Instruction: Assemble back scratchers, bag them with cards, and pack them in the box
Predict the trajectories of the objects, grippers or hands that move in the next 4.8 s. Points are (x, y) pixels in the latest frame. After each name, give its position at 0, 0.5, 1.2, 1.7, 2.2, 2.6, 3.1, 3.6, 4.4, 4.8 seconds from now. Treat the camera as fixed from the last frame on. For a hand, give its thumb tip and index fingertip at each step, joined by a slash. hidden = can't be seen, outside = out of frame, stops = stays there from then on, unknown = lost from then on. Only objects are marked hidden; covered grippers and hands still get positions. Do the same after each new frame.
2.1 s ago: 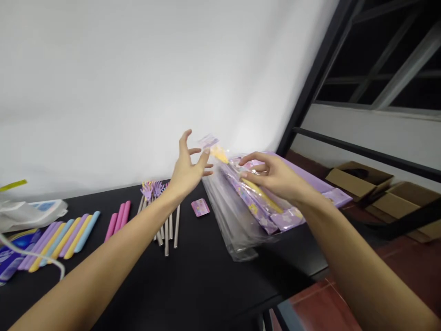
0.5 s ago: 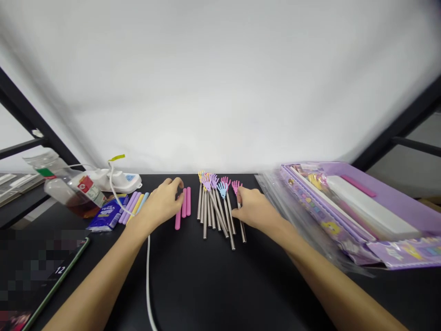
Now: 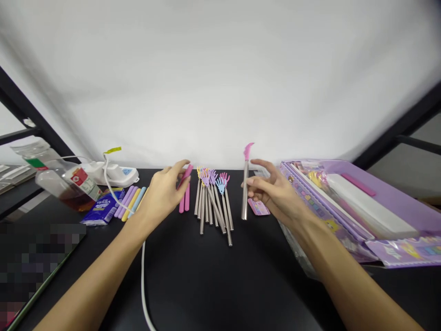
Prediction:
telescopic metal rod with pink claw: (246, 182) (270, 183) (256, 185) (244, 188) (242, 190) (242, 191) (250, 178) (259, 172) (279, 171) (285, 173)
pink handle grip: (185, 177) (213, 188) (209, 192) (209, 189) (212, 196) (210, 200) (191, 200) (165, 200) (162, 190) (165, 177)
left hand: (187, 181)/(190, 166) (215, 194)/(222, 182) (215, 195)/(216, 188) (210, 192)/(211, 188) (217, 198)/(217, 200) (223, 198)/(222, 195) (219, 194)/(217, 193) (214, 184)/(211, 187) (255, 181)/(247, 172) (234, 169)/(234, 174)
right hand: (246, 182)/(251, 166) (275, 158)/(269, 180) (250, 171)/(250, 177) (249, 188)/(251, 196) (247, 189)/(243, 193) (238, 193)/(237, 186) (252, 174)/(253, 178) (285, 154)/(284, 165) (375, 140)/(357, 159) outside/(405, 171)

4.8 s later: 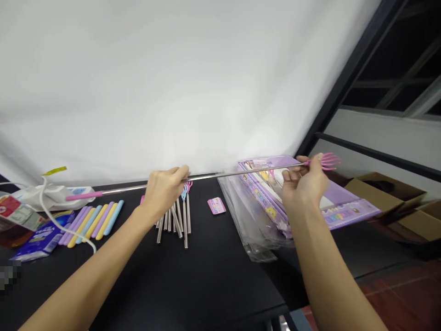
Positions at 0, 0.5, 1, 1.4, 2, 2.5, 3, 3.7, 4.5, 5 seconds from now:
telescopic metal rod with pink claw: (220, 175) (230, 180) (221, 174) (224, 175) (232, 181) (220, 176) (223, 175) (223, 174) (222, 177) (240, 176)
pink handle grip: (84, 196) (119, 192) (102, 182) (129, 190) (132, 193) (135, 196) (125, 187) (108, 184) (132, 189) (200, 184)
left hand: (186, 176)/(186, 180) (217, 183)/(212, 184) (208, 179)/(206, 178) (210, 180)/(202, 181) (218, 185)/(208, 186) (192, 186)/(188, 183) (203, 178)/(204, 177) (198, 176)/(196, 179) (200, 180)/(198, 177) (202, 189)/(195, 186)
right hand: (325, 152)/(305, 161) (326, 157)/(304, 168) (312, 156)/(302, 170) (271, 157)/(271, 171) (233, 171)/(229, 178) (252, 164)/(253, 171) (272, 157)/(269, 171) (304, 160)/(291, 167) (268, 159)/(260, 170) (239, 169)/(241, 174)

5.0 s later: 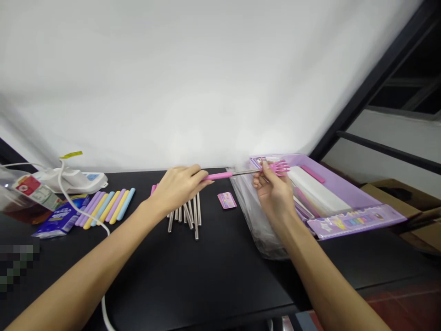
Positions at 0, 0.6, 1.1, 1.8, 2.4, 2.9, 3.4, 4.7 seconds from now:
telescopic metal rod with pink claw: (256, 171) (234, 161) (237, 179) (195, 146) (214, 159) (203, 182) (196, 186) (208, 197)
pink handle grip: (214, 177) (203, 180) (208, 192) (182, 198) (189, 201) (238, 205) (230, 199) (243, 196)
clear plastic sleeve bag: hidden hidden hidden (232, 208) (198, 219) (166, 183) (163, 174) (168, 177)
left hand: (215, 182)/(207, 179) (210, 183)/(213, 177) (215, 192)/(216, 191) (190, 172)/(200, 177) (200, 187)/(205, 184) (173, 174)/(168, 161) (175, 181)/(169, 163) (177, 178)/(177, 176)
right hand: (258, 164)/(258, 169) (244, 174)/(244, 164) unknown

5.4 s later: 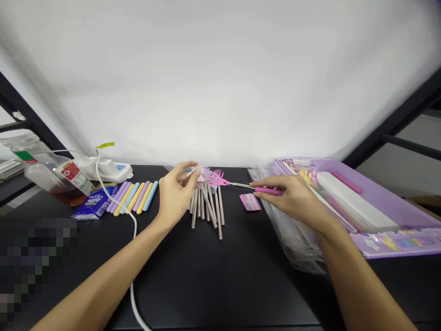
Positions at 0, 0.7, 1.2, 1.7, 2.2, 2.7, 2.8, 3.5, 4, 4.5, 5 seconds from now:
telescopic metal rod with pink claw: (229, 183) (217, 183) (198, 175) (181, 163) (178, 157) (183, 155) (182, 153) (199, 160) (252, 163) (261, 163) (269, 171)
pink handle grip: (269, 191) (252, 196) (235, 195) (220, 191) (210, 188) (214, 194) (214, 193) (216, 208) (245, 210) (250, 198) (250, 205)
clear plastic sleeve bag: (194, 175) (204, 181) (197, 175) (190, 170) (195, 177) (193, 164) (191, 161) (206, 173) (257, 173) (266, 168) (276, 171)
left hand: (202, 171)/(199, 165) (217, 180)/(208, 168) (215, 176)/(205, 166) (215, 179)/(212, 174) (214, 179)/(210, 171) (220, 187)/(211, 182) (221, 186)/(212, 183) (221, 184)/(219, 170) (254, 191)/(258, 198) (264, 181)/(263, 180) (265, 184)/(263, 193)
right hand: (258, 192)/(249, 188) (238, 199)/(232, 192) (230, 197)/(236, 193) (233, 204)/(234, 200) (234, 214)/(228, 195) (227, 206)/(232, 204) (226, 202)/(236, 198) (223, 216)/(230, 195) (256, 151)/(255, 159) (263, 156)/(262, 156) (270, 163)/(270, 161)

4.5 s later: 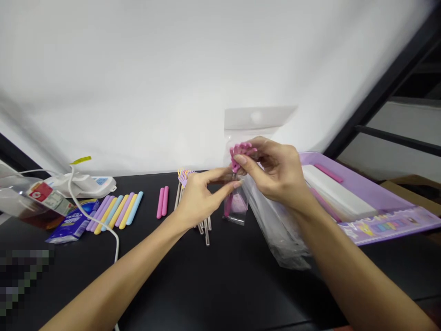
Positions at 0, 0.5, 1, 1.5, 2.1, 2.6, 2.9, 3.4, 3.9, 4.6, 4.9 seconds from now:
telescopic metal rod with pink claw: (236, 165) (245, 173) (239, 166) (194, 156) (192, 163) (196, 195) (210, 216) (211, 224) (213, 229) (219, 242) (220, 243)
pink handle grip: (228, 202) (229, 209) (233, 206) (213, 193) (220, 201) (218, 241) (223, 275) (219, 281) (218, 284) (219, 292) (220, 293)
clear plastic sleeve bag: (241, 170) (251, 172) (244, 171) (211, 178) (201, 173) (210, 215) (221, 245) (221, 248) (221, 249) (225, 252) (226, 253)
small purple printed card: (238, 202) (238, 202) (238, 202) (238, 202) (238, 202) (238, 202) (238, 202) (236, 202) (239, 182) (225, 176) (226, 179)
left hand: (241, 183)/(242, 182) (243, 186)/(243, 195) (244, 193)/(242, 178) (214, 176)/(213, 178) (218, 184)/(215, 181) (195, 176)/(186, 168) (210, 196)/(200, 165) (215, 205)/(204, 169) (217, 209)/(209, 171) (226, 221)/(211, 176) (227, 223)/(211, 179)
right hand: (235, 159)/(235, 159) (244, 165)/(243, 163) (239, 155)/(241, 161) (244, 210)/(234, 204) (223, 202)/(228, 193) (222, 252)/(233, 244) (241, 215)/(235, 198) (242, 214)/(228, 192) (238, 192)/(230, 175) (231, 174)/(223, 166) (228, 177)/(229, 171)

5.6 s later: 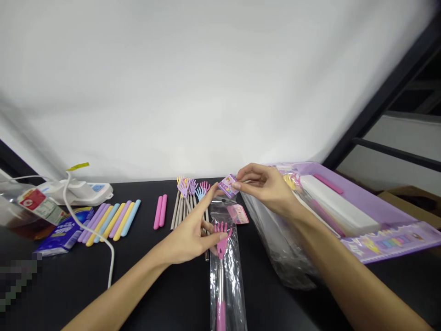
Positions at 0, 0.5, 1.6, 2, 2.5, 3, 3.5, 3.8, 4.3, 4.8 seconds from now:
telescopic metal rod with pink claw: (221, 258) (220, 257) (221, 256) (226, 257) (219, 254) (222, 246) (225, 243) (255, 173) (307, 182) (308, 188)
pink handle grip: (221, 317) (220, 317) (221, 321) outside (213, 321) (225, 307) (231, 308) (292, 228) (331, 215) (328, 216)
clear plastic sleeve bag: (227, 269) (226, 268) (224, 269) (229, 282) (220, 275) (225, 264) (229, 263) (273, 205) (316, 196) (317, 202)
small purple printed card: (229, 186) (229, 189) (227, 197) (234, 201) (232, 207) (223, 196) (227, 192) (240, 128) (297, 154) (293, 165)
left hand: (228, 236)/(213, 182) (226, 233)/(212, 182) (228, 232)/(210, 179) (235, 234)/(220, 181) (232, 230)/(223, 207) (228, 223)/(215, 190) (229, 216)/(208, 179) (258, 156)/(226, 122) (304, 190)/(299, 186) (305, 193)/(296, 192)
right hand: (230, 185)/(237, 180) (231, 188)/(238, 182) (226, 193)/(228, 192) (232, 200)/(239, 192) (232, 199)/(236, 188) (230, 199)/(226, 197) (228, 200)/(234, 174) (269, 185)/(258, 162) (309, 189)/(311, 184) (309, 192)/(313, 193)

